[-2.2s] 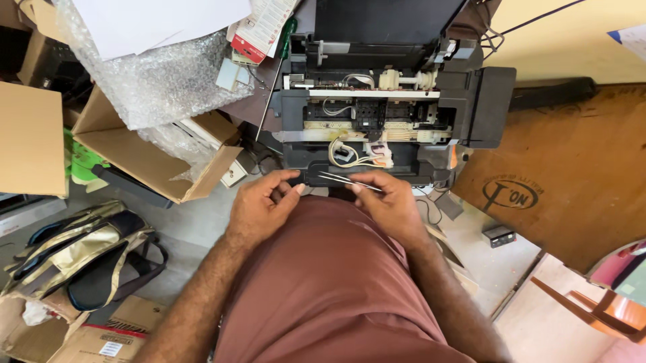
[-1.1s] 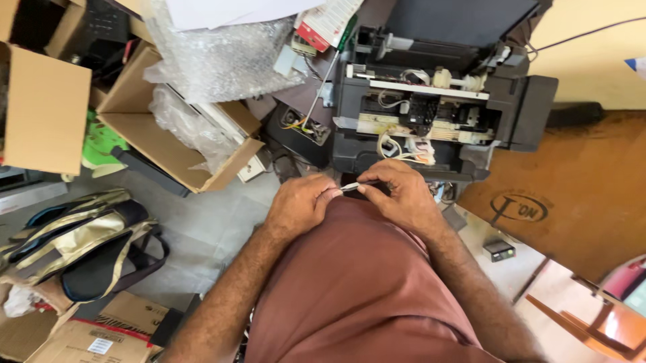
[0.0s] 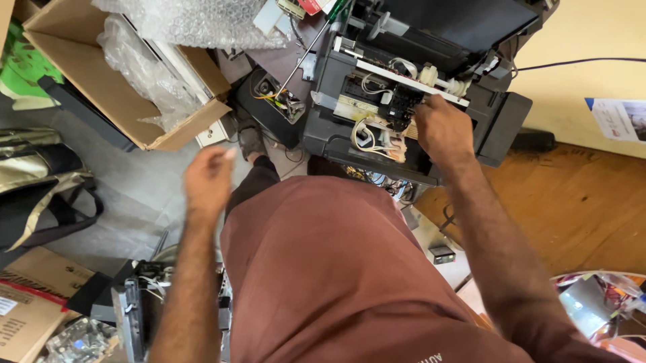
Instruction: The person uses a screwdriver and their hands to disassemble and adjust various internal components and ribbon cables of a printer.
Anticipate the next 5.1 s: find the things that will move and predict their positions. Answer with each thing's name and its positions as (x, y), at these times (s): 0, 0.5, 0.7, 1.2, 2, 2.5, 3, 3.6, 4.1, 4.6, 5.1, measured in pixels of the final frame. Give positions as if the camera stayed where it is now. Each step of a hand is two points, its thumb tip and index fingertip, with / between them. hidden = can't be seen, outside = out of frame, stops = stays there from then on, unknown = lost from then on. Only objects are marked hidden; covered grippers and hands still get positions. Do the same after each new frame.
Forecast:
metal tweezers: hidden hidden hidden hidden hidden hidden hidden hidden (449, 144) (420, 153) hidden
left hand: (234, 156)/(231, 155) (230, 268)/(230, 271) (247, 267)/(246, 269) (251, 256)/(250, 257) (244, 249)/(244, 250) (240, 252)/(240, 253) (243, 259)/(242, 261) (241, 253)/(240, 256) (222, 234)/(220, 237) (250, 176)/(252, 160) (382, 131)/(401, 105)
right hand: (419, 116)/(419, 115) (414, 108)/(416, 110) (413, 109)/(418, 109) (419, 105)/(420, 107) (457, 95)/(453, 94) (424, 103)/(421, 103) (416, 99)/(419, 101) (471, 73)/(468, 72) (442, 141)/(443, 134) (418, 158)/(421, 146) (395, 138)/(396, 133)

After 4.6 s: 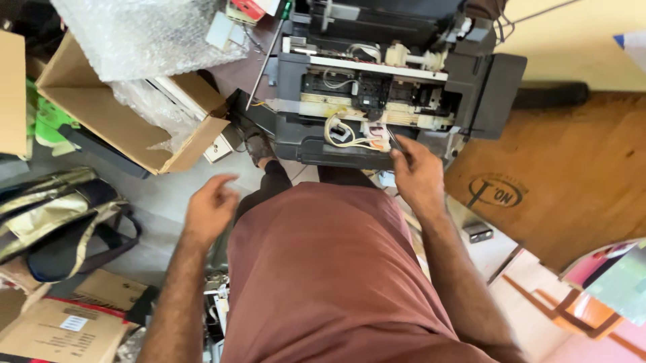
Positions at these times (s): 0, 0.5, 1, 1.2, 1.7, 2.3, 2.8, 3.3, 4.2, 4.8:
metal tweezers: (397, 143) hidden hidden hidden hidden (367, 119) (382, 114) hidden hidden (419, 105)
left hand: (237, 197)/(238, 180) (355, 128)/(372, 96) (350, 128)/(365, 105) (348, 128)/(362, 99) (351, 126)/(356, 102) (347, 129)/(356, 98) stops
right hand: (394, 149)/(397, 136) (372, 131)/(374, 125) (373, 130)/(375, 132) (366, 131)/(371, 128) (367, 119)/(367, 114) (372, 117)/(372, 110) (381, 122)/(381, 116) (381, 117)/(378, 114) (373, 125)/(375, 117) (417, 109)/(421, 103)

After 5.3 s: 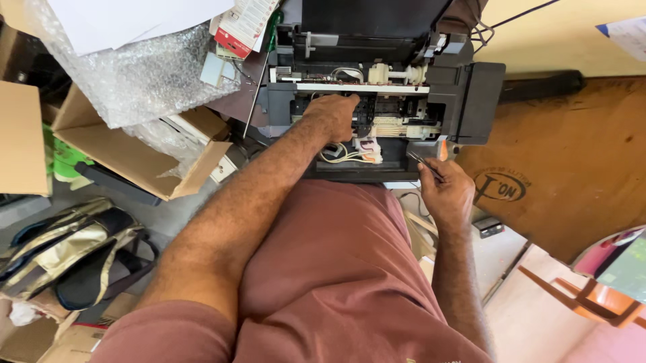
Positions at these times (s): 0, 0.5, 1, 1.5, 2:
metal tweezers: (426, 165) (425, 152) hidden hidden hidden
left hand: (341, 134)/(354, 101) (265, 155)/(265, 137) (207, 231)/(201, 221) (209, 255)/(203, 246) (229, 220)/(224, 205)
right hand: (422, 165)/(428, 159) (426, 156)/(428, 145) (379, 101)/(381, 99) (380, 95)/(382, 96) (369, 102)/(370, 98)

